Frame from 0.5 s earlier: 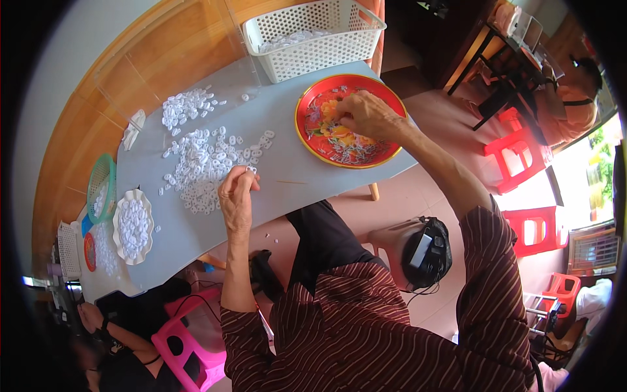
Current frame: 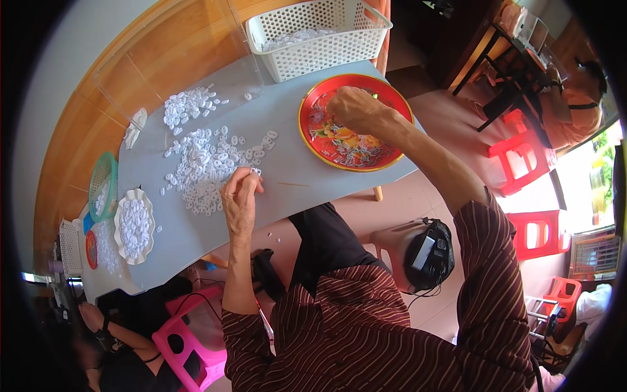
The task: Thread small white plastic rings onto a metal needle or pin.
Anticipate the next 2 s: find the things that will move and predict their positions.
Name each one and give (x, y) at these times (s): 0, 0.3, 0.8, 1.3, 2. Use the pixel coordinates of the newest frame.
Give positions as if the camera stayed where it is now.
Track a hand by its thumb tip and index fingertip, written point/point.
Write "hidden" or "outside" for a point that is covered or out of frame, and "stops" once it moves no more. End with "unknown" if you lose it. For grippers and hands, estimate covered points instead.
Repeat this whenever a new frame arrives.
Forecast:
small metal pin: hidden hidden (265, 162) (265, 170) (266, 176)
right hand: (337, 115)/(336, 114) (337, 110)/(342, 107) (268, 165)/(265, 162) (266, 169)/(266, 164) (268, 172)/(266, 158)

